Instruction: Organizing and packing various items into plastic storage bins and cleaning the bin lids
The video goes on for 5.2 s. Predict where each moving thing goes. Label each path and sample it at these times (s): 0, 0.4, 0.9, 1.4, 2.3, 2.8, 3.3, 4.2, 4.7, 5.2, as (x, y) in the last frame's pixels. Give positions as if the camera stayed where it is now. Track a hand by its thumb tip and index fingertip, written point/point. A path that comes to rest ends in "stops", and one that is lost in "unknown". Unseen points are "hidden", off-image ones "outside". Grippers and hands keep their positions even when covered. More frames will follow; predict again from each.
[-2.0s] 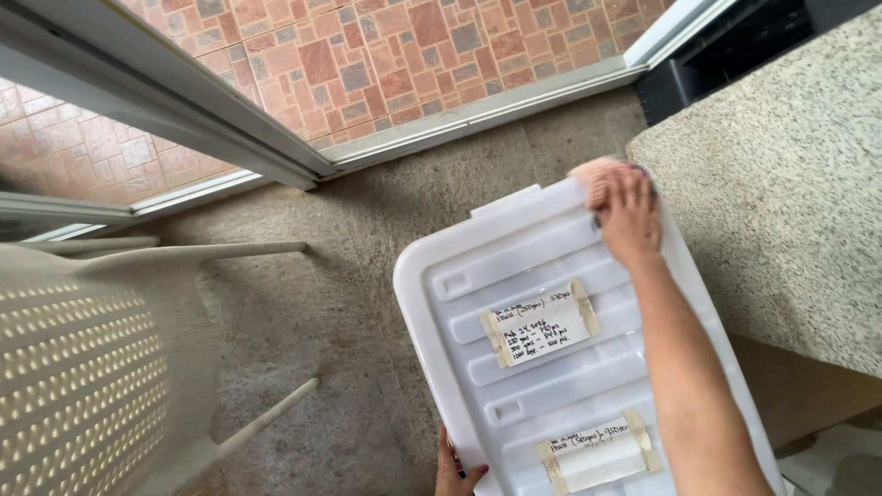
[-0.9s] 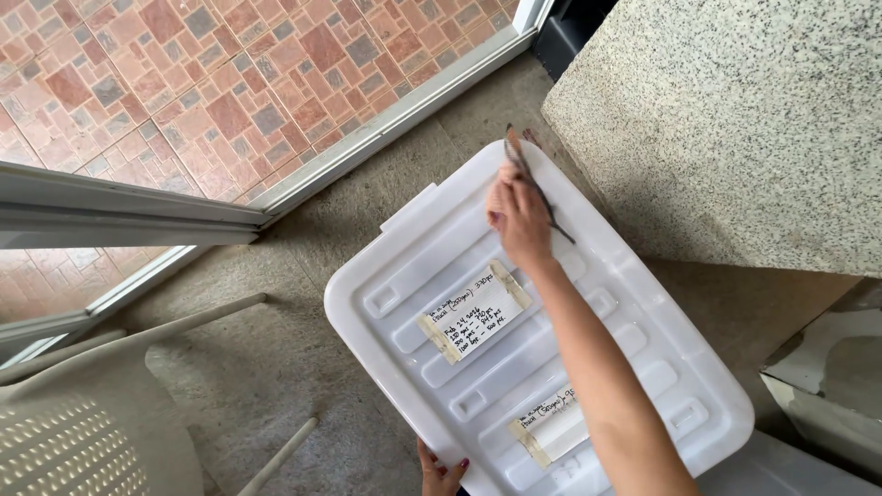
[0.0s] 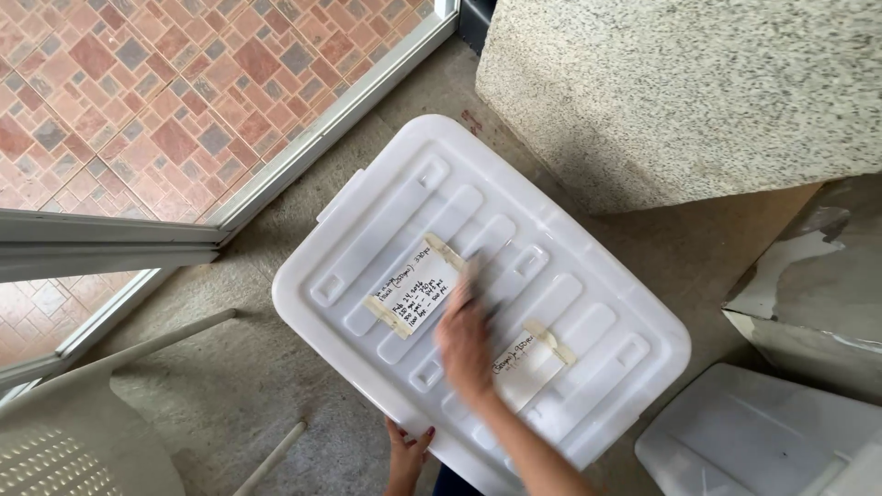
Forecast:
pink cleaning cloth with dark trim: (462, 291) (551, 266) (573, 286) (629, 364) (567, 242) (445, 148) (259, 299) (382, 383) (283, 280) (430, 451)
left hand: (430, 430)/(385, 416) (432, 429)/(395, 413) (414, 419)/(395, 412) stops
right hand: (463, 325)/(460, 288) (518, 300)/(537, 276) (564, 320)/(574, 297) (621, 409)/(624, 382) (554, 263)/(571, 226) (428, 169)/(436, 130) (287, 307)/(262, 314) (384, 393)/(371, 378) (288, 326)/(267, 292) (462, 481)/(429, 464)

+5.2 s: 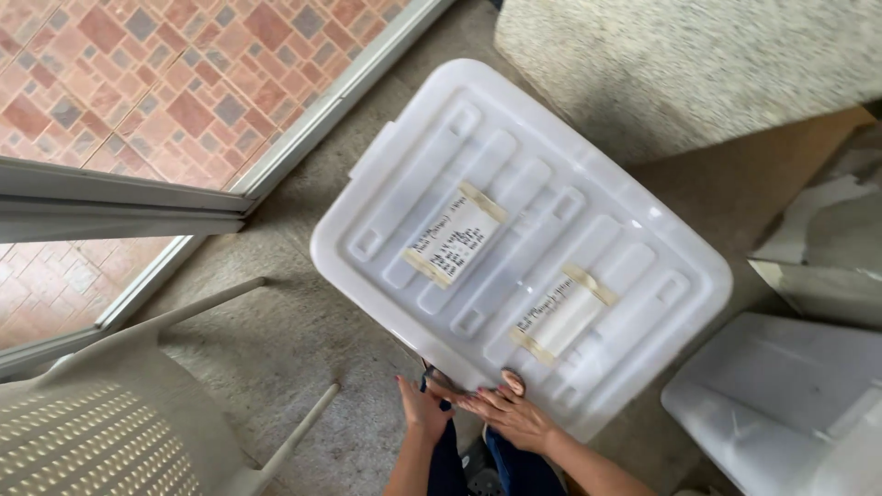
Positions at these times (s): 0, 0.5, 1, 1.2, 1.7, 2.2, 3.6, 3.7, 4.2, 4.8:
pink cleaning cloth with dark trim: (466, 393) (638, 449) (651, 298) (641, 246) (551, 266) (435, 301) (509, 255) (598, 198) (539, 387) (567, 408)
left hand: (399, 377)/(415, 379) (480, 404)/(472, 400) (487, 388)/(478, 397) (491, 389)/(474, 397) (482, 391)/(474, 402) (453, 380)/(452, 375) (448, 405)/(449, 399) (444, 405)/(446, 397) (461, 410)/(462, 404) (490, 412)/(495, 405)
right hand: (498, 419)/(467, 405) (625, 466)/(611, 459) (652, 304)/(643, 312) (639, 273)/(640, 240) (544, 274)/(550, 262) (450, 306)/(439, 298) (516, 259)/(501, 252) (594, 235)/(575, 219) (567, 419)/(555, 396) (574, 422)/(581, 390)

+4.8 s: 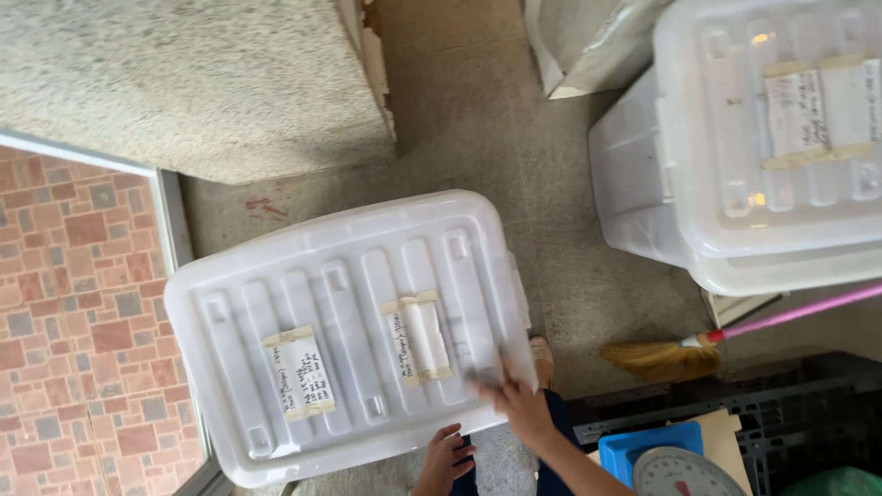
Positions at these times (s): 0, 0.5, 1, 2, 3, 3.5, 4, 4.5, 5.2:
pink cleaning cloth with dark trim: (496, 384) (626, 340) (636, 386) (746, 56) outside outside outside outside hidden
left hand: (459, 441)/(463, 428) (506, 425)/(507, 416) (661, 410)/(656, 375) (797, 40)/(776, 23) outside outside unknown
right hand: (506, 391)/(481, 371) (638, 370)/(633, 352) (668, 373)/(679, 396) (844, 71)/(845, 60) unknown

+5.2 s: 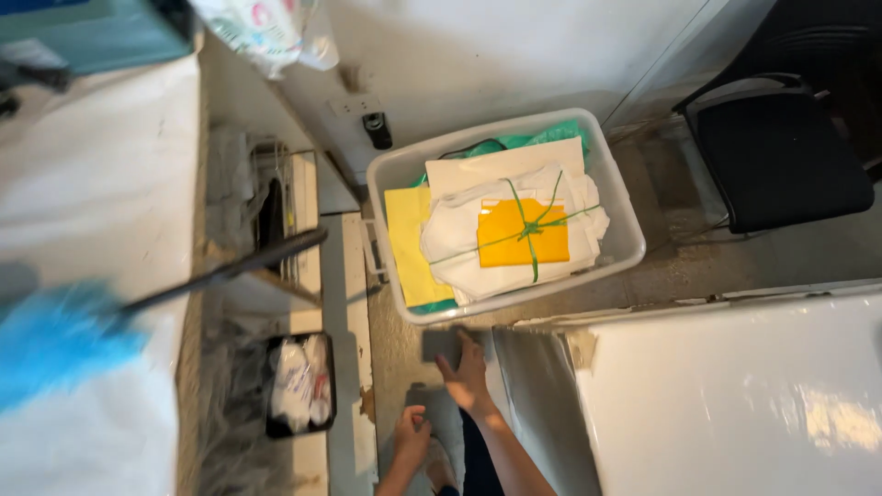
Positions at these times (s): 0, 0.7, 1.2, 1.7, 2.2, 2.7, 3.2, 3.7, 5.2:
white and yellow paper bundle tied with green string: (513, 231) (513, 231) (513, 231) (513, 231) (517, 214) (487, 204) (497, 176) (493, 183) (499, 190)
left hand: (426, 417)/(423, 402) (484, 259)/(472, 212) (485, 265)/(476, 216) (484, 250)/(459, 215) (449, 252)/(424, 265) (415, 239)/(389, 242) (438, 212)/(400, 222) (435, 215)/(397, 233) (422, 236)/(400, 247)
right hand: (438, 356)/(460, 331) (499, 225)/(536, 187) (499, 224)/(536, 188) (512, 216)/(543, 187) (594, 204)/(609, 222) (556, 205)/(584, 219) (558, 183)/(576, 179) (523, 159)/(543, 142) (576, 215)/(589, 221)

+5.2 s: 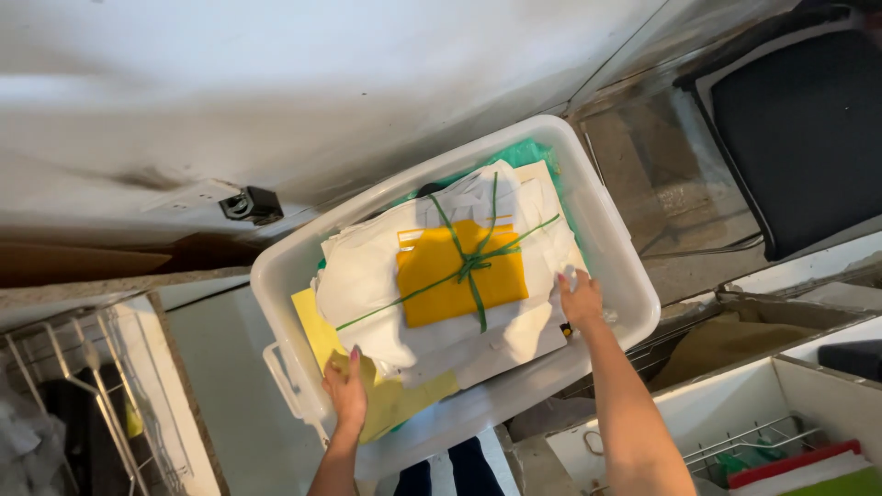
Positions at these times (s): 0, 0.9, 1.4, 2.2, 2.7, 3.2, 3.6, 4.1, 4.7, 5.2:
white and yellow paper bundle tied with green string: (448, 273) (448, 268) (447, 268) (443, 281) (459, 262) (470, 265) (466, 263) (453, 259) (435, 305) (438, 327)
left hand: (355, 354)/(332, 361) (373, 365)/(347, 360) (375, 329)/(352, 351) (384, 359)/(389, 352) (416, 345)/(420, 343) (429, 402)/(425, 394) (443, 365)/(448, 371) (452, 296)/(446, 333) (382, 364)/(381, 366) (388, 385)/(381, 374)
right hand: (559, 274)/(575, 269) (484, 328)/(485, 349) (508, 311)/(491, 333) (488, 325)/(488, 338) (511, 316)/(502, 333) (529, 315)/(528, 331) (537, 293)/(509, 319) (521, 288)/(515, 326) (584, 273)/(558, 287) (570, 256)/(536, 275)

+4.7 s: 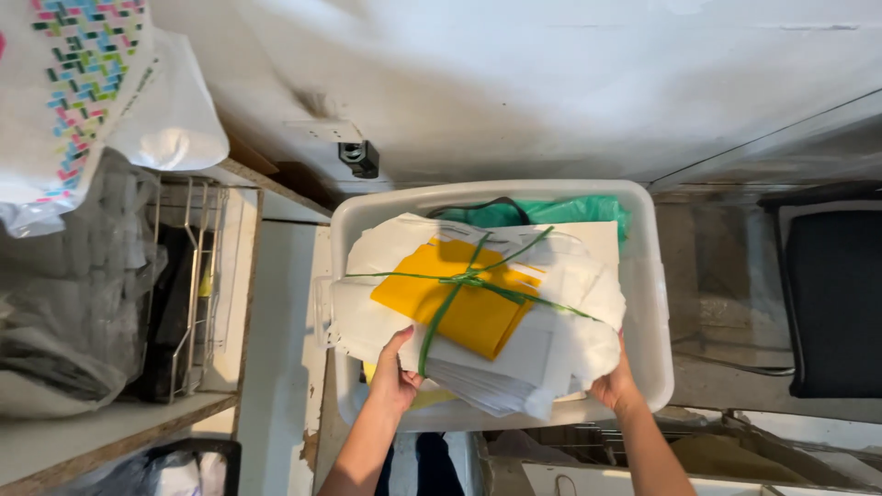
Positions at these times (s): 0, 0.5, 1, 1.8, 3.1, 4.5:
white and yellow paper bundle tied with green string: (471, 303) (468, 323) (461, 346) (339, 347) (373, 417) (397, 318)
left hand: (414, 330)/(409, 333) (411, 350)/(406, 340) (401, 374)/(390, 349) (280, 431)/(255, 390) (367, 479)/(387, 415) (283, 324)/(295, 322)
right hand: (613, 331)/(582, 335) (611, 308)/(570, 314) (582, 357)/(578, 356) (488, 403)/(483, 383) (515, 382)/(511, 351) (498, 362)/(519, 354)

